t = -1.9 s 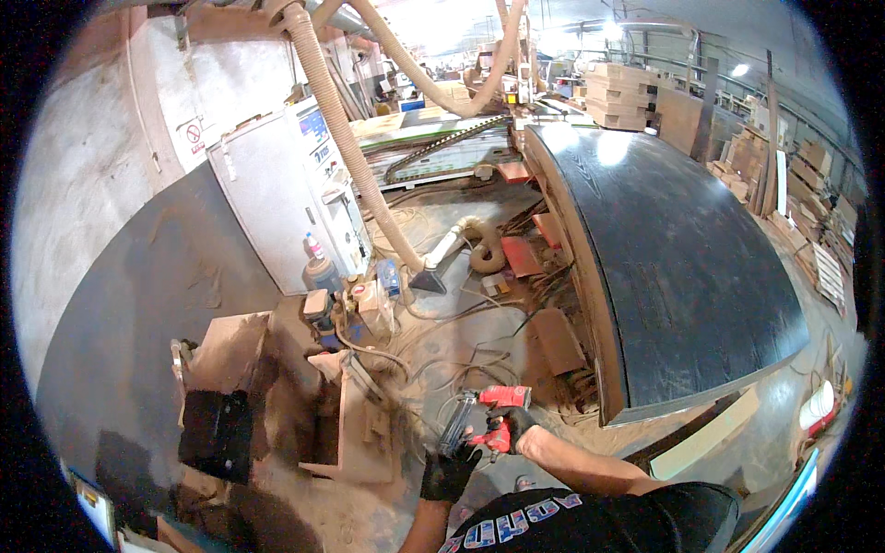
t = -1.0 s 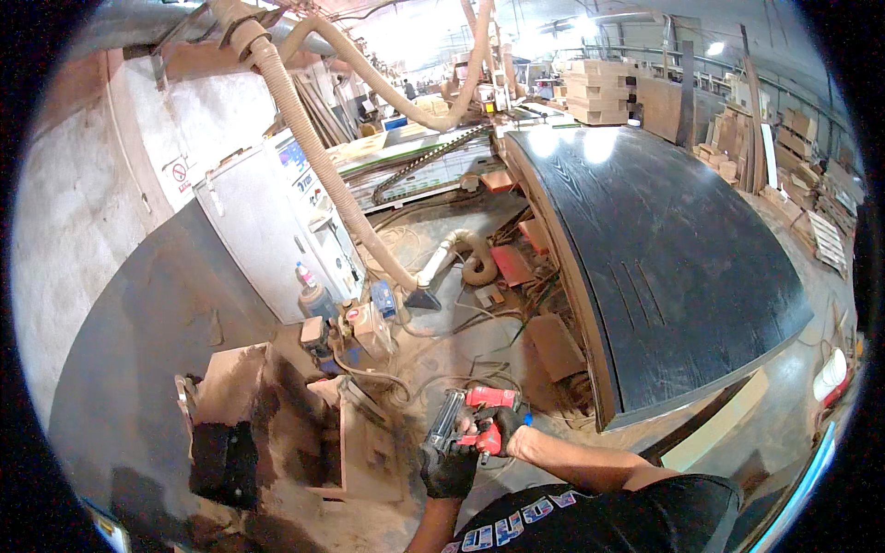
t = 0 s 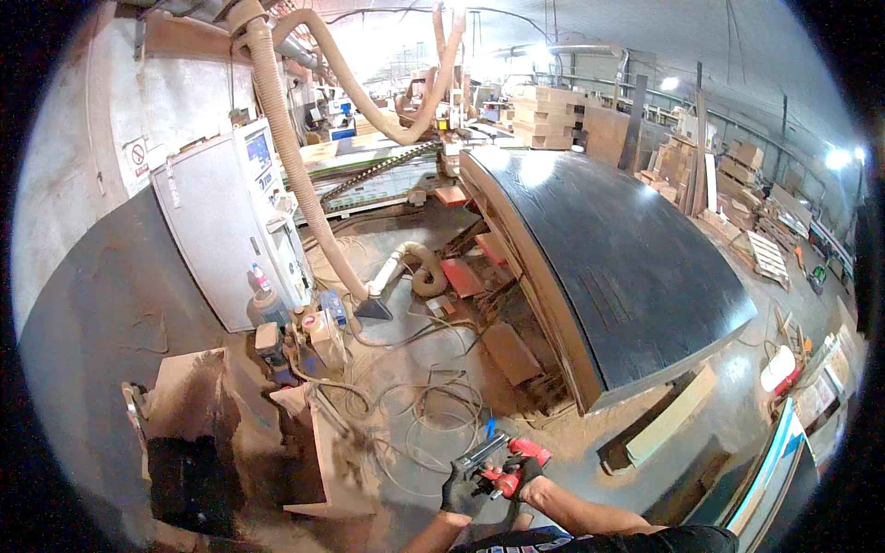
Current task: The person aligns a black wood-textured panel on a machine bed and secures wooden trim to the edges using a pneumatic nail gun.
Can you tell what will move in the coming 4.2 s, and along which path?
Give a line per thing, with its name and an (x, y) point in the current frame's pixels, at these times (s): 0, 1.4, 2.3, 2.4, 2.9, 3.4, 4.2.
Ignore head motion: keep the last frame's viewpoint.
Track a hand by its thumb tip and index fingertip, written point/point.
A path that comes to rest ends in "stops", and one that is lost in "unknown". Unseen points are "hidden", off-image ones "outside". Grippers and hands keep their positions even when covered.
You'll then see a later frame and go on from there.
red pneumatic nail gun: (509, 462) (606, 495) outside outside outside outside hidden
left hand: (455, 463)/(486, 461) (562, 488)/(572, 494) (458, 449)/(461, 452) (471, 447)/(475, 449) (502, 488)/(501, 491) (574, 499)/(571, 490) (652, 471)/(646, 468)
right hand: (516, 446)/(502, 454) (608, 489)/(612, 490) outside outside outside outside (652, 508)/(651, 509)

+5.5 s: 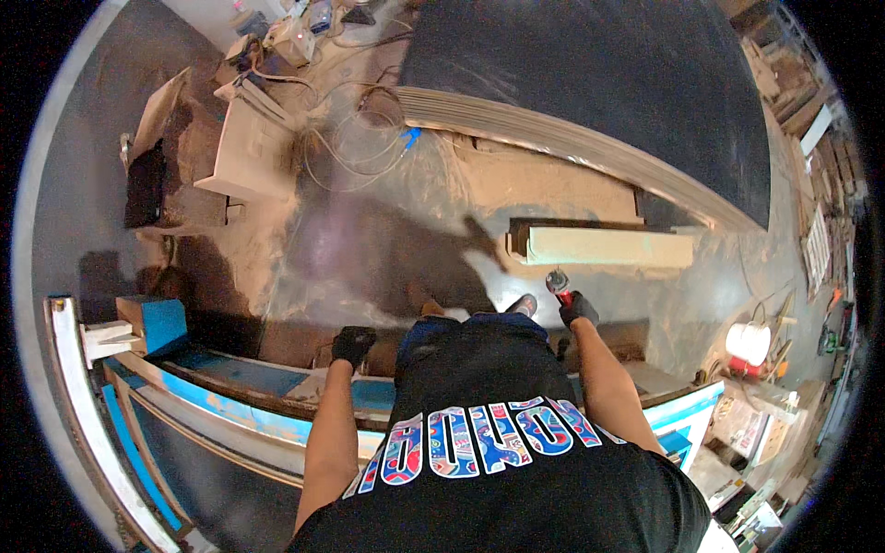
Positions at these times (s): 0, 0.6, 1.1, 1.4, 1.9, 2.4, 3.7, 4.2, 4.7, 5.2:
red pneumatic nail gun: (560, 288) (527, 273) (425, 196) (357, 167) (403, 210) (436, 273) (299, 164) (285, 145) (266, 173) (290, 252)
blue air blow gun: (412, 137) (412, 137) (412, 137) (412, 137) (412, 137) (412, 137) (440, 164) (416, 63) (289, 112) (276, 62)
translucent air hose: (359, 135) (359, 135) (359, 135) (359, 135) (359, 135) (359, 135) (386, 150) (350, 82) (264, 122) (336, 45)
left hand: (371, 330)/(364, 331) (357, 352)/(354, 352) (340, 349)/(339, 349) (298, 329)/(296, 331) (294, 323)/(294, 326) (257, 224)/(260, 224) (298, 191)/(296, 192) (295, 176)/(293, 179) (291, 200)/(289, 203) (318, 263)/(317, 267)
right hand: (563, 307)/(570, 299) (527, 289)/(540, 292) (437, 211)/(450, 206) (372, 179)/(389, 175) (415, 227)/(424, 221) (438, 286)/(449, 292) (447, 161)/(444, 172) (404, 63)/(406, 62) (291, 102)/(297, 105) (263, 62)/(269, 64)

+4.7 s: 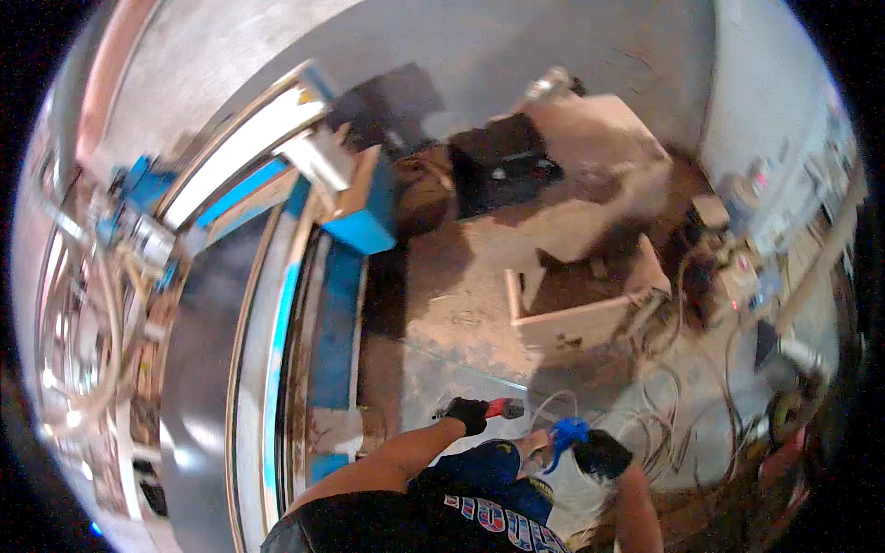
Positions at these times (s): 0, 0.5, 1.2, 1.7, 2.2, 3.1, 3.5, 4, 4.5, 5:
red pneumatic nail gun: (495, 409) (427, 434) (351, 478) (270, 442) (205, 437) (211, 426) (212, 433) stops
blue air blow gun: (567, 434) (616, 445) (406, 416) (354, 382) (338, 333) (246, 296) (241, 327) (258, 321) (239, 364) (209, 391)
translucent air hose: (553, 405) (614, 544) (505, 505) hidden hidden (399, 382) (308, 374) (295, 373) (281, 406) (271, 410)
left hand: (480, 422)/(482, 412) (427, 445)/(426, 438) (367, 480)/(368, 481) (300, 459)/(290, 453) (222, 446)/(212, 442) (237, 423)/(225, 427) (292, 379)/(293, 370) (294, 368)/(301, 366) (282, 403)/(280, 400) (254, 411)/(255, 410)
right hand: (575, 444)/(572, 450) (600, 463)/(607, 451) (396, 431)/(427, 434) (375, 383)/(394, 375) (362, 280)/(371, 295) (280, 296)/(288, 283) (262, 332)/(262, 324) (252, 330)/(252, 322) (235, 369)/(235, 368) (221, 384)/(223, 384)

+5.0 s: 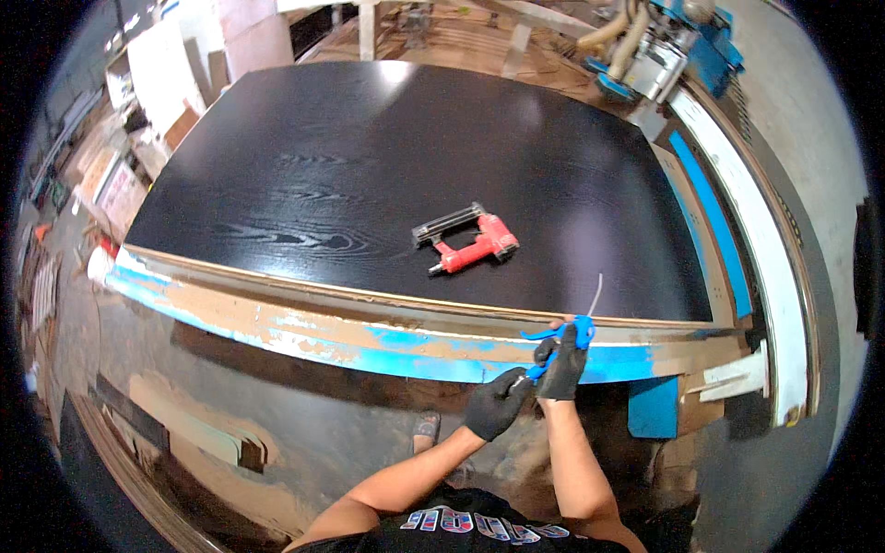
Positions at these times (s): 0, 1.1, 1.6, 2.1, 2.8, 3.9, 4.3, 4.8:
red pneumatic nail gun: (467, 241) (458, 240) (478, 239) (679, 297) (766, 373) (724, 355) (728, 355) (722, 337)
blue air blow gun: (574, 333) (360, 238) stops
translucent air hose: (520, 384) (404, 365) (420, 378) (594, 367) (692, 398) (672, 404) (687, 411) (687, 393)
left hand: (527, 384)/(524, 371) (411, 368)/(415, 360) (425, 380)/(426, 370) (593, 378)/(594, 367) (693, 399)/(693, 396) (681, 332)/(679, 326) (679, 338)/(687, 317) (683, 333)/(692, 320)
right hand: (571, 325)/(569, 321) (406, 256)/(411, 240) (462, 239)/(467, 246) (669, 296)/(667, 296) (756, 377)/(750, 381) (710, 362)/(713, 358) (723, 361)/(721, 361) (717, 336)/(711, 343)

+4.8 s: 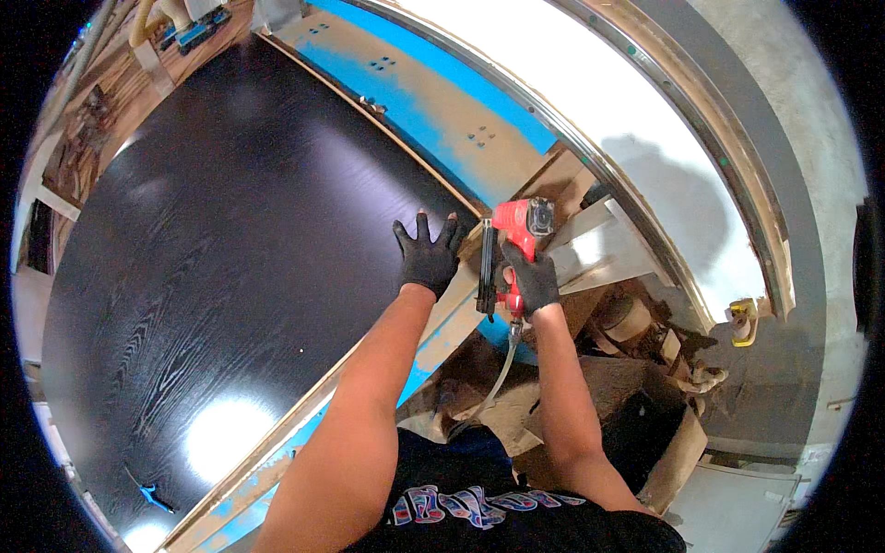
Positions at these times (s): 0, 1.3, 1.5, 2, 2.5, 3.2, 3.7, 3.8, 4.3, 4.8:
red pneumatic nail gun: (513, 249) (507, 248) (507, 247) (505, 248) (505, 248) (539, 272) (556, 324) (552, 327) (543, 331) (537, 326)
translucent air hose: (498, 380) (508, 387) (512, 388) (512, 388) (513, 385) (514, 401) (496, 430) (489, 436) (497, 430) (494, 428)
right hand: (507, 244)/(506, 254) (495, 243)/(503, 242) (495, 241)/(501, 240) (491, 242)/(498, 243) (495, 242)/(500, 250) (531, 266)/(530, 274) (556, 317)/(558, 312) (556, 323)/(550, 320) (545, 324)/(536, 328) (532, 327)/(520, 333)

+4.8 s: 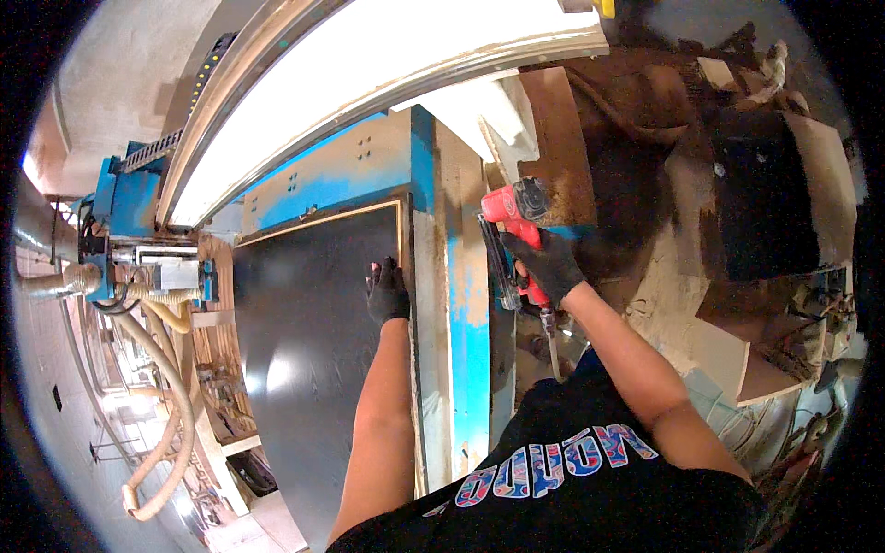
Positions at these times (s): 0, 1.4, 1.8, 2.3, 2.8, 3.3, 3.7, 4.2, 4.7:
red pneumatic nail gun: (514, 235) (475, 240) (340, 238) (280, 227) (292, 221) stops
translucent air hose: (555, 359) (550, 352) (450, 349) (379, 270) (392, 249) (398, 232) (405, 228) (397, 235) (395, 239)
left hand: (396, 271)/(389, 260) (403, 320)/(391, 312) (365, 296)/(351, 291) (317, 257)/(307, 253) (311, 248)/(299, 246) stops
right hand: (503, 245)/(509, 254) (464, 245)/(471, 247) (331, 240)/(342, 236) (271, 231)/(280, 225) (281, 228)/(295, 224) stops

